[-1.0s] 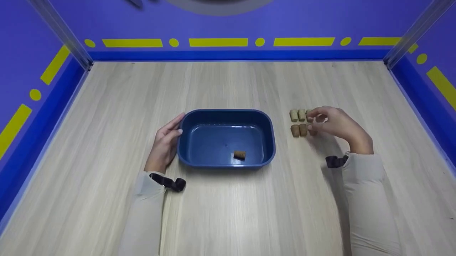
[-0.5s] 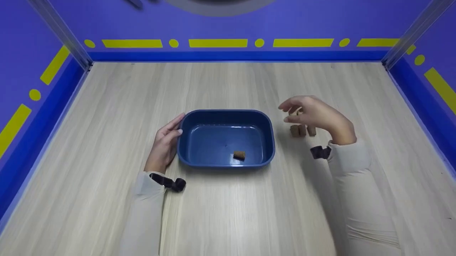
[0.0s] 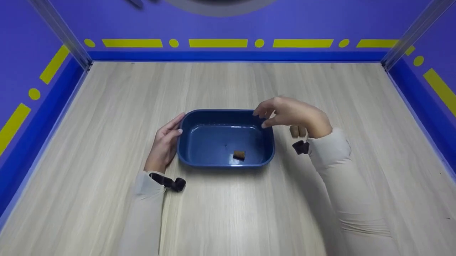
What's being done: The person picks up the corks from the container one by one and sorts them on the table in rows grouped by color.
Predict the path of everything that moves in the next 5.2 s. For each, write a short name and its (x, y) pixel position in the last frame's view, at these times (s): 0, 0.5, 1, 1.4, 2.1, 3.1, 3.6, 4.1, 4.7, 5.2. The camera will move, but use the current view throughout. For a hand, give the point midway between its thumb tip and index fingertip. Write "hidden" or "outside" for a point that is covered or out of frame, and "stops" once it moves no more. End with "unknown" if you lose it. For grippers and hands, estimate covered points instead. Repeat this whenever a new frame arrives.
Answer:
dark brown cork: (239, 155) (239, 155) (239, 155) (239, 154) (237, 149) (272, 131) (290, 122) (308, 124) (317, 126) (320, 129)
right hand: (262, 125) (243, 137) (236, 148) (237, 155) (237, 149) (265, 126) (290, 126) (307, 128) (319, 128) (321, 132)

